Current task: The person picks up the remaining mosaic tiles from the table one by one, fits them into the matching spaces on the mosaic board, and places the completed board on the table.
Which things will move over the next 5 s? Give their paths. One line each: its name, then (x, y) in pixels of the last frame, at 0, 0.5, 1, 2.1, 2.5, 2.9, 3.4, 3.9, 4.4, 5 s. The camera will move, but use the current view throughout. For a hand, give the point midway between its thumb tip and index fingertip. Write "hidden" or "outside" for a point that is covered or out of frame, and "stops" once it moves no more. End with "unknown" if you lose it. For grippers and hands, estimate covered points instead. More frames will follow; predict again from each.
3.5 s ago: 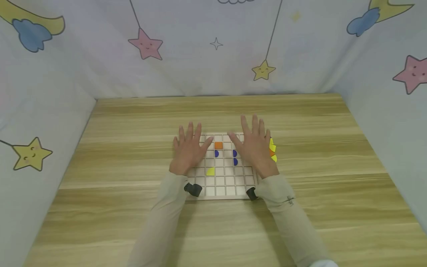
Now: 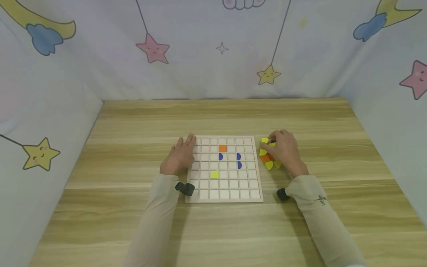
yellow quarter-circle tile: (265, 140) (257, 138) (245, 144) (226, 168) (224, 173) stops
right hand: (261, 142) (254, 140) (242, 145) (224, 168) (221, 173) (221, 174) (223, 172) (233, 160) (246, 151) (257, 149)

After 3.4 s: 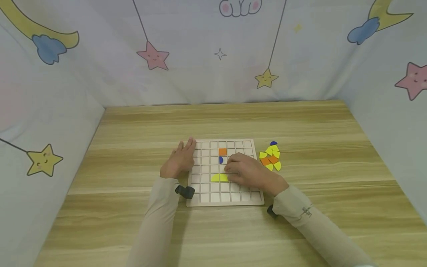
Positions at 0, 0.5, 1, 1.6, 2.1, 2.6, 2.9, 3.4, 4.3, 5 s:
yellow quarter-circle tile: (263, 155) (263, 155) (263, 155) (263, 154) (262, 155) (262, 155) (262, 155) (261, 153) (260, 154) (251, 154)
right hand: (223, 174) (233, 163) (245, 153) (257, 151) (260, 152) (258, 151) (259, 153) (255, 153) (255, 154) (247, 154)

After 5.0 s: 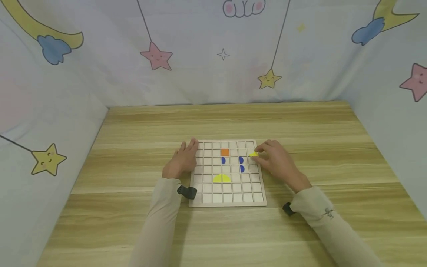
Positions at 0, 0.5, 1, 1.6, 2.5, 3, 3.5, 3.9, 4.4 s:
yellow quarter-circle tile: (254, 154) (242, 160) (226, 173) (219, 185) stops
right hand: (249, 155) (237, 162) (223, 174) (215, 186) (214, 184) (214, 183) (225, 170) (242, 159) (261, 153)

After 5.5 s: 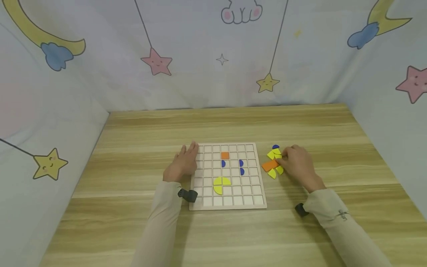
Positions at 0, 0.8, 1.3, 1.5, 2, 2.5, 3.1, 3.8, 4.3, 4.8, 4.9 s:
yellow quarter-circle tile: (278, 156) (271, 153) (257, 157) (251, 162) (241, 170) (232, 183) (227, 191) stops
right hand: (275, 158) (268, 154) (254, 158) (249, 162) (238, 170) (230, 183) (224, 189) (225, 188) (232, 176) (256, 152) (260, 150)

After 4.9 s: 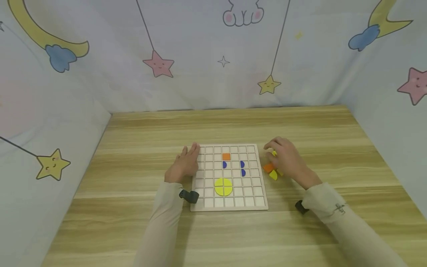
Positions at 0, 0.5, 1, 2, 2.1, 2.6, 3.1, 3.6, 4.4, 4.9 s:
blue semicircle tile: (276, 148) (276, 148) (275, 148) (274, 145) (271, 146) (254, 149) (241, 160) (232, 169) (228, 174) (227, 175)
right hand: (261, 152) (273, 146) (272, 148) (271, 146) (268, 145) (251, 148) (239, 160) (232, 168) (228, 172) (227, 174)

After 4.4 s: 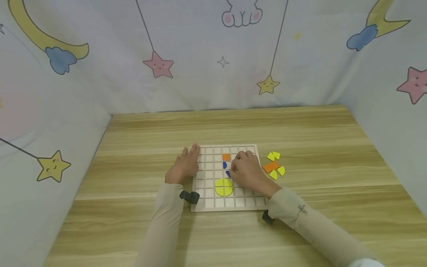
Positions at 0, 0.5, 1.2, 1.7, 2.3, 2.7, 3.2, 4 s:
yellow quarter-circle tile: (271, 156) (271, 156) (271, 156) (271, 156) (271, 156) (271, 156) (271, 156) (263, 153)
right hand: (228, 172) (227, 174) (224, 174) (230, 169) (254, 157) (266, 156) (267, 160) (258, 153)

